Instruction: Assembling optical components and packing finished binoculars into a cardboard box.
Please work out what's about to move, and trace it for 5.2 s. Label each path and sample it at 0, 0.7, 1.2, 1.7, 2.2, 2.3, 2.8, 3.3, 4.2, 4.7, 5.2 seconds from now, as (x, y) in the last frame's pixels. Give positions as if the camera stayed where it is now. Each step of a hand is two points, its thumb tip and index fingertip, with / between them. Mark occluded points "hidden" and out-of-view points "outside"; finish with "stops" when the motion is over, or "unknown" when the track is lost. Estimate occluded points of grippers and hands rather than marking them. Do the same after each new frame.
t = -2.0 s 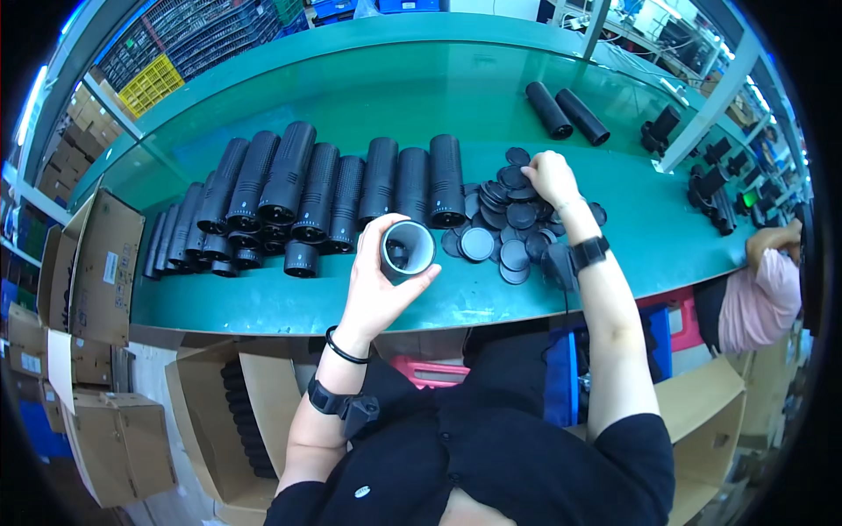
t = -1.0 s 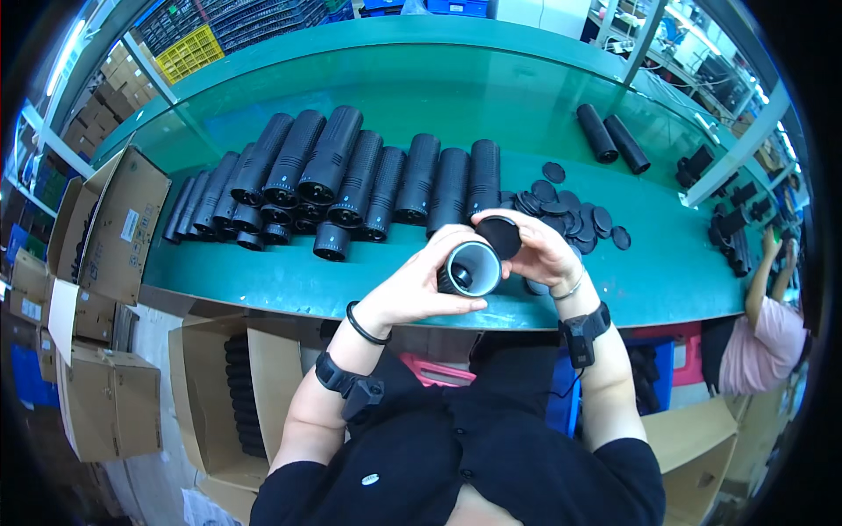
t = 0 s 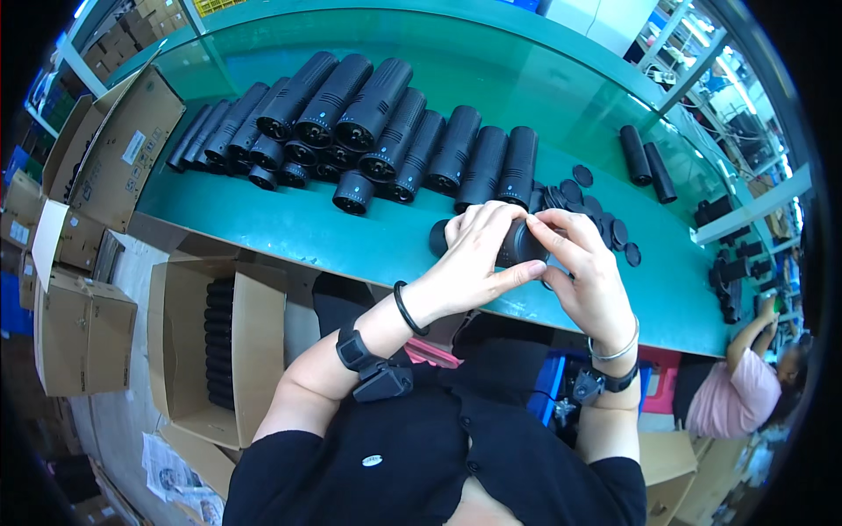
black ribbed tube: (487, 241) (585, 226) (663, 191) (697, 201) (652, 142) (649, 140) (681, 157) stops
black ribbed tube: (518, 166) (518, 166) (518, 166) (518, 166) (509, 180) (514, 178) (527, 212) (487, 211) (483, 211) (509, 226) (505, 246)
round black cap: (531, 241) (508, 250) (504, 241) (478, 191) hidden hidden hidden hidden hidden hidden hidden
round black cap: hidden hidden hidden hidden hidden hidden hidden (570, 198) (579, 186) (569, 194) (547, 228)
left hand: (539, 273)/(524, 213) (514, 268)/(506, 191) (515, 267)/(508, 191) (467, 158)/(510, 160) (534, 149)/(521, 127) (530, 151)/(519, 130) (551, 224)/(550, 181) (515, 227)/(499, 171) (510, 227)/(497, 174) (525, 252)/(532, 194) (522, 276)/(535, 213)
right hand: (549, 270)/(533, 222) (515, 248)/(498, 215) (512, 239)/(496, 214) (514, 281)/(525, 205) (614, 168)/(630, 158) (608, 163)/(630, 153) (571, 180)/(573, 163) (577, 187)/(572, 178) (587, 174)/(587, 169) (586, 183)/(580, 173) (564, 247)/(536, 196)

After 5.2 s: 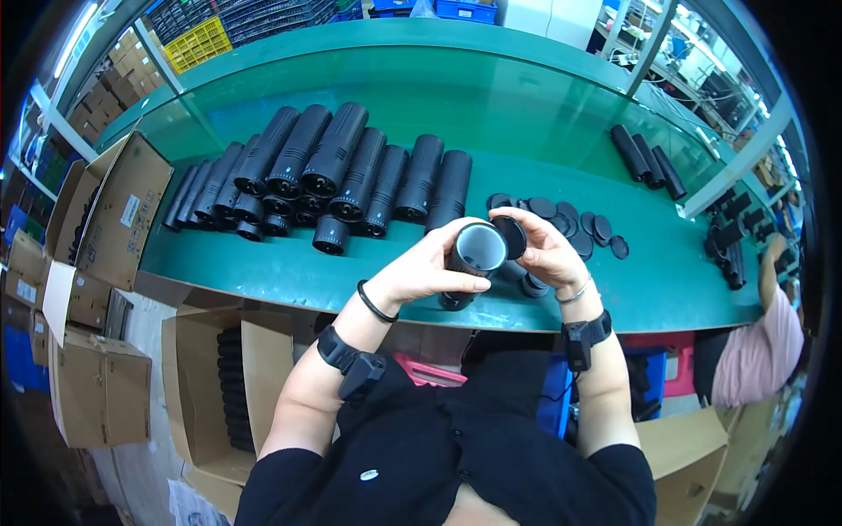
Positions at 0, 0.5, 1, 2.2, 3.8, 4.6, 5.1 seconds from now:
black ribbed tube: (470, 263) (466, 250) (459, 252) (460, 261) (511, 266) (615, 141) (608, 142)
round black cap: (508, 238) (504, 245) (506, 244) (485, 254) (485, 245) hidden hidden
left hand: (487, 289)/(493, 227) (503, 276)/(496, 215) (515, 271)/(499, 221) (497, 268)/(482, 208) (511, 283)/(521, 226) (83, 281)/outside unknown
right hand: (525, 254)/(494, 210) (515, 274)/(504, 219) (523, 272)/(502, 229) (493, 252)/(475, 230) (511, 295)/(506, 226) (610, 152)/(632, 145) (599, 152)/(616, 138)

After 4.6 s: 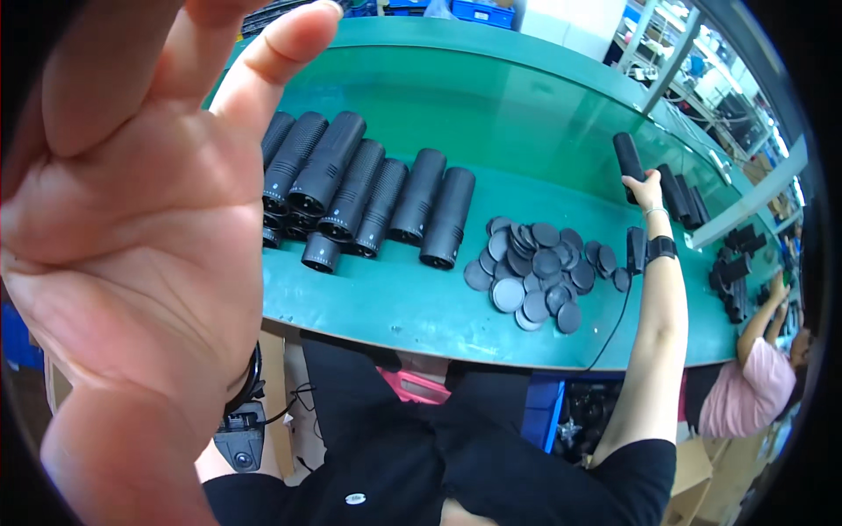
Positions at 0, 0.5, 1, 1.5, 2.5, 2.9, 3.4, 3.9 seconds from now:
black ribbed tube: (630, 166) (623, 165) (632, 166) (657, 204) stops
black ribbed tube: (326, 163) (326, 163) (326, 163) (326, 163) (337, 159) (393, 228) (420, 268) (438, 278)
round black cap: hidden hidden hidden hidden (511, 298) (511, 298) (522, 296) (540, 282)
right hand: (624, 176)/(647, 170) (612, 174)/(631, 161) (615, 174)/(625, 147) (503, 364)/(491, 333) (468, 358)/(465, 342) (509, 314)/(517, 277) (519, 311)/(519, 275) (571, 281)/(536, 243)

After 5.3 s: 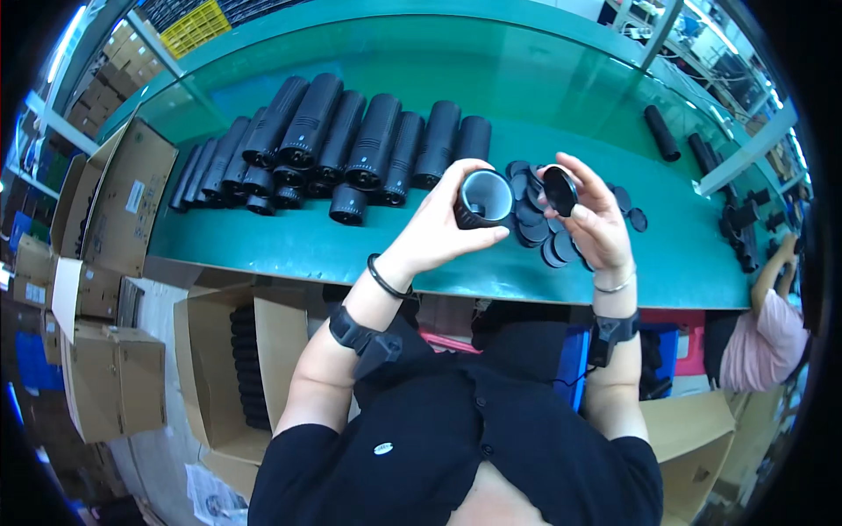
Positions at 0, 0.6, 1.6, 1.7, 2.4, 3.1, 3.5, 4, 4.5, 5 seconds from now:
black ribbed tube: (482, 201) (490, 228) (488, 229) (489, 230) (450, 244) (458, 220) (467, 228) (462, 234) (619, 129) (620, 118)
black ribbed tube: (472, 142) (472, 142) (472, 142) (472, 142) (472, 142) (472, 142) (472, 142) (472, 142) (472, 142) (469, 173)
round black cap: (559, 192) (520, 226) (516, 228) (515, 228) (470, 245) (470, 214) (471, 223) (444, 193) hidden hidden
left hand: (506, 237)/(496, 177) (522, 263)/(513, 191) (530, 255)/(518, 208) (529, 255)/(515, 206) (479, 253)/(468, 182) (485, 226)/(460, 160) (490, 237)/(450, 162) (450, 208)/(446, 153) (455, 194)/(461, 187) (491, 137)/(475, 114)
right hand: (571, 215)/(553, 159) (531, 259)/(520, 203) (534, 253)/(515, 207) (535, 251)/(513, 208) (478, 232)/(463, 208) (478, 209)/(466, 201) (473, 216)/(456, 207) (493, 273)/(497, 196) (628, 141)/(639, 130) (604, 120)/(610, 109)

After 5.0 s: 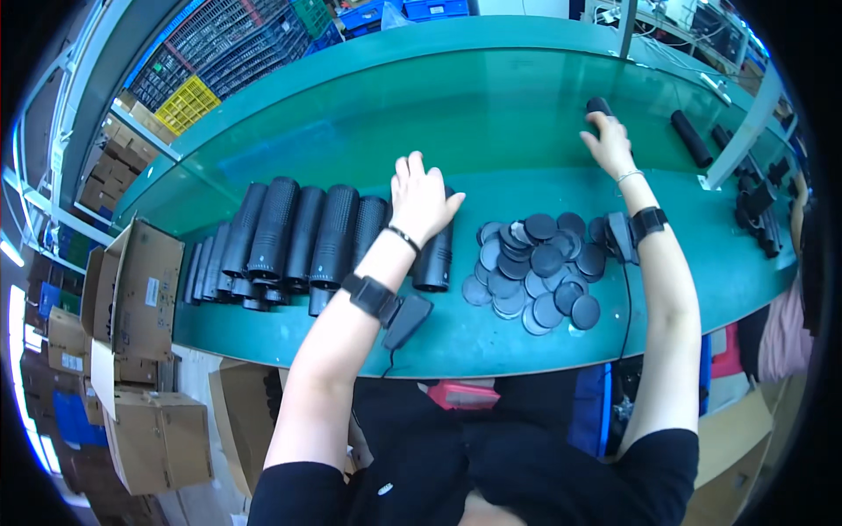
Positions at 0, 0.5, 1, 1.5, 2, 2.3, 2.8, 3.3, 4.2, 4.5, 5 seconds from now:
black ribbed tube: (605, 125) (630, 131) stops
black ribbed tube: (435, 246) (413, 293) (409, 299) (397, 261) (393, 215) (455, 249) (455, 249) (455, 249) (455, 249) (455, 249) hidden
large open cardboard box: (730, 454) (730, 454) (730, 454) (730, 454) (668, 519) (665, 523) (662, 516) (646, 490) (665, 482) stops
black flanged cylinder part: hidden hidden hidden hidden hidden hidden hidden (689, 458) (722, 464) (727, 400) (662, 150)
left hand: (454, 199)/(434, 178) (430, 303)/(409, 275) (420, 318)/(387, 265) (405, 231)/(387, 201) (429, 190)/(408, 169) (516, 194)/(515, 157) (643, 386)/(660, 369) (642, 458)/(673, 449) (681, 455)/(705, 426) (732, 415)/(755, 351) (594, 98)/(578, 81)
right hand: (584, 138)/(588, 123) (511, 232)/(504, 225) (511, 226)/(507, 222) (774, 385)/(777, 366) (717, 454)/(707, 458) (704, 466)/(708, 456) (666, 509)/(681, 495) (608, 517)/(612, 502) (694, 487)/(708, 481) (699, 452)/(716, 438) (684, 435)/(698, 425)

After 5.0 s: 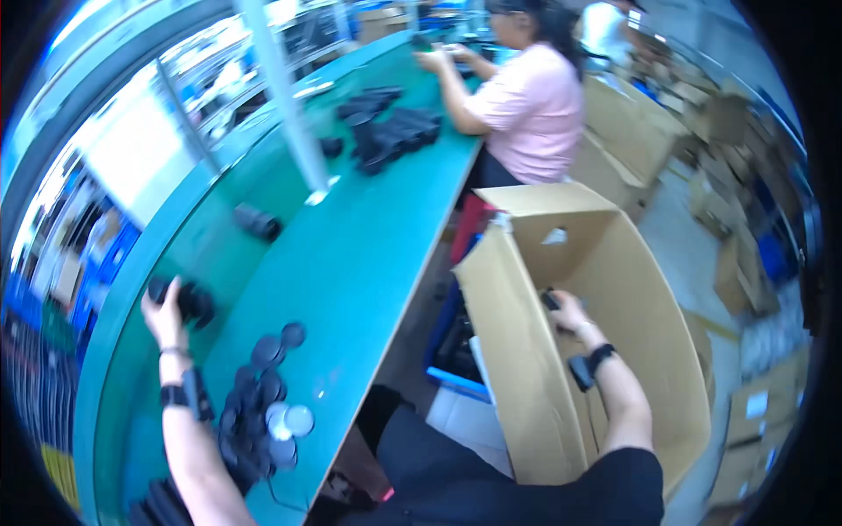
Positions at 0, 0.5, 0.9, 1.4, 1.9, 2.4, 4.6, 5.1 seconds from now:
black flanged cylinder part: (550, 317) (550, 317) (545, 299) (541, 303) (531, 314) (617, 287) (137, 364) (137, 364)
black flanged cylinder part: (577, 308) (577, 308) (577, 308) (577, 308) (577, 308) hidden (569, 282) (146, 365)
left hand: (176, 279)/(164, 277) (154, 305)/(133, 306) (154, 319)/(119, 312) (228, 295)/(208, 263) (294, 322)/(293, 298) (408, 347)/(408, 313) (478, 405)/(419, 295) (129, 372)/(106, 361)
right hand: (552, 307)/(552, 287) (511, 332)/(505, 311) (525, 322)/(523, 305) (520, 314)/(519, 298) (528, 322)/(528, 313) (612, 302)/(606, 279) (599, 341)/(608, 324) (467, 441)/(412, 408)

